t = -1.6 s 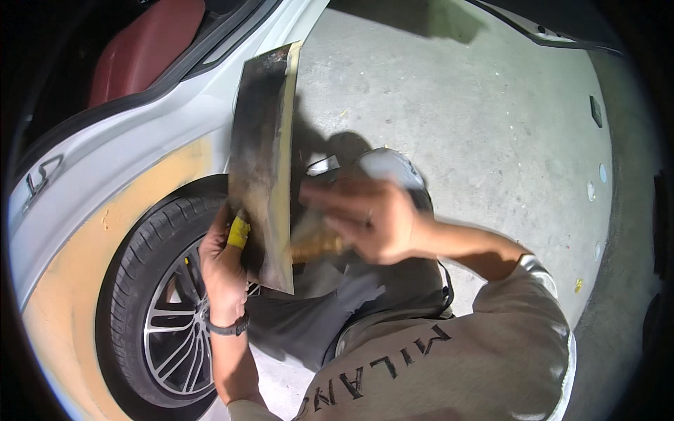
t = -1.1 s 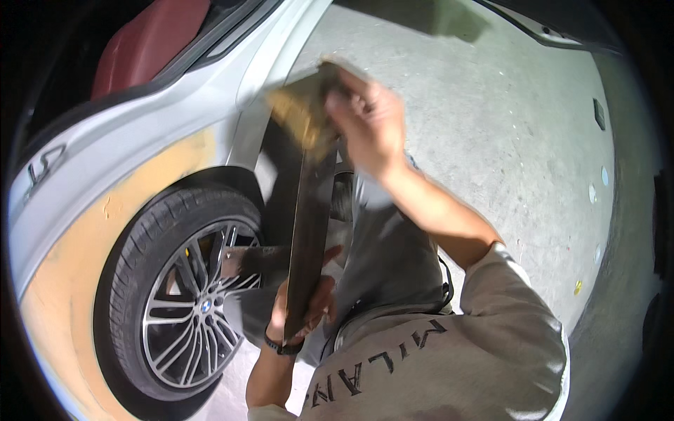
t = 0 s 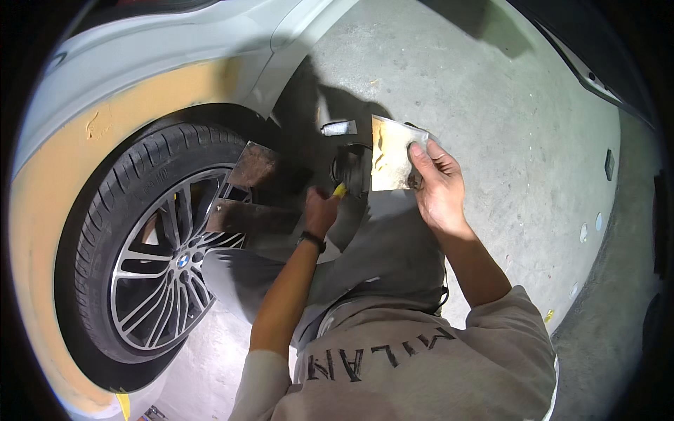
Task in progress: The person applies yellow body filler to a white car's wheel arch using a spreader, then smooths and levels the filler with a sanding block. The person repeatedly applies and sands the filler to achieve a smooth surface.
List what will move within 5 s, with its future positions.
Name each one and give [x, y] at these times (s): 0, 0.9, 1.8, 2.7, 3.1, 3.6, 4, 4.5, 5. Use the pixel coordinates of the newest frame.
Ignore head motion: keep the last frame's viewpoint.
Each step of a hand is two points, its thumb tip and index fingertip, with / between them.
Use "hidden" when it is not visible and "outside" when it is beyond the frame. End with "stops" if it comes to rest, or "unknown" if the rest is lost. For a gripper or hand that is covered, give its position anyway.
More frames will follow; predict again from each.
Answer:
small filler-stained spreader: [397, 154] [397, 158] [323, 216] [144, 104] [117, 141] [120, 126] [116, 117] [114, 117] [108, 132]
medium dark metal scraper: [352, 168] [356, 170] [287, 233] [216, 276] [217, 278] [225, 269] [228, 268] [230, 267] [237, 271]
left hand: [333, 193]/[321, 191] [340, 183]/[336, 176] [285, 246]/[294, 219] [226, 293]/[226, 265] [226, 297]/[227, 271] [232, 296]/[237, 278] [231, 296]/[234, 269] [233, 298]/[239, 276] [237, 297]/[240, 272]
right hand: [415, 147]/[405, 129] [411, 158]/[396, 150] [351, 251]/[325, 245] [172, 128]/[148, 104] [141, 161]/[115, 146] [140, 148]/[109, 129] [145, 133]/[114, 112] [143, 138]/[113, 120] [135, 157]/[110, 137]

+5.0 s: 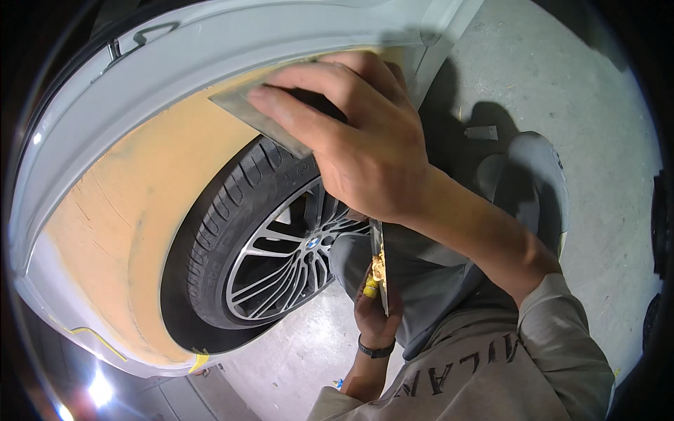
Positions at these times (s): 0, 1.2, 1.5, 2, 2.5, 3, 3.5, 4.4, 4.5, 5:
small filler-stained spreader: [265, 107] [278, 103] [307, 119] [278, 113] [328, 114] [501, 126] [592, 139] [592, 139] [597, 136] [585, 165]
medium dark metal scraper: [380, 265] [378, 265] [376, 264] [373, 268] [373, 257] [462, 151] [545, 95] [563, 138] [555, 140] [535, 137]
left hand: [365, 288]/[373, 263] [365, 288]/[373, 270] [365, 286]/[374, 273] [363, 287]/[371, 274] [365, 277]/[374, 270] [424, 177]/[431, 135] [529, 96]/[533, 84] [552, 144]/[547, 117] [547, 147]/[544, 123] [513, 168]/[515, 134]
right hand: [298, 138]/[269, 113] [317, 123]/[278, 97] [318, 146]/[290, 130] [293, 141]/[260, 120] [361, 129]/[333, 110] [504, 116]/[502, 73] [599, 137]/[600, 111] [595, 152]/[590, 129] [603, 159]/[599, 140] [592, 174]/[588, 158]

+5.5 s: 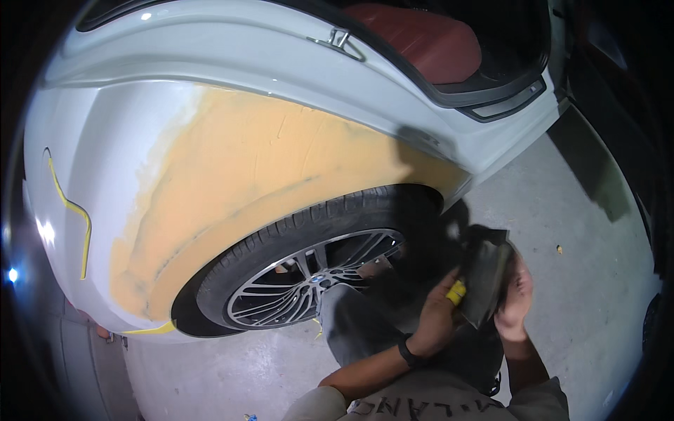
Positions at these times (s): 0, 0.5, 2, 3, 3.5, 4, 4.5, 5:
small filler-stained spreader: [503, 276] [485, 286] [385, 223] [220, 196] [420, 225] [355, 221] [232, 193] [249, 197]
medium dark metal scraper: [481, 278] [408, 278] hidden [411, 408] outside hidden hidden hidden
left hand: [456, 284]/[459, 264] [387, 297]/[391, 279] outside outside/[386, 420] outside/[382, 419] outside/[383, 420] [314, 320]/[310, 310] [279, 258]/[277, 249]
right hand: [511, 269]/[505, 245] [493, 273]/[489, 256] [414, 205]/[399, 209] [285, 221]/[291, 204] [447, 206]/[433, 205] [391, 202]/[376, 208] [252, 201]/[268, 184] [279, 186]/[287, 175]

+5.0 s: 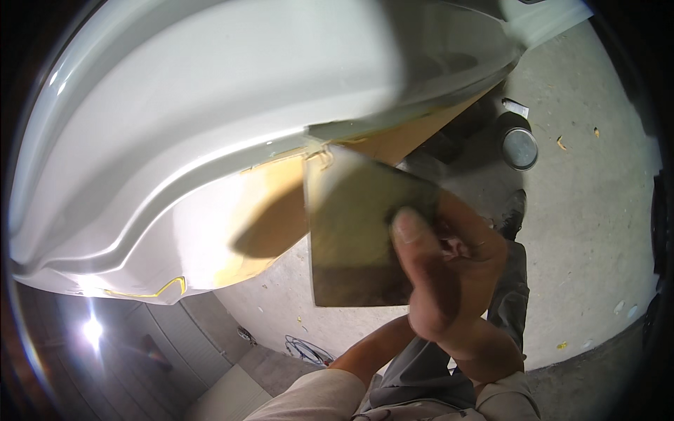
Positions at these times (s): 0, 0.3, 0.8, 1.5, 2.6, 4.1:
small filler-stained spreader: [364, 229] [351, 230] [367, 246] [411, 239] [544, 298] [439, 196]
left hand: [373, 214]/[376, 217] [370, 214]/[368, 220] [417, 253]/[412, 248] [448, 291]/[444, 282] [470, 289]/[472, 279] [403, 314]/[409, 311]
right hand: [392, 218]/[383, 180] [389, 218]/[378, 179] [398, 239]/[391, 196] [455, 202]/[429, 173] [551, 307]/[547, 295] [419, 203]/[516, 149]

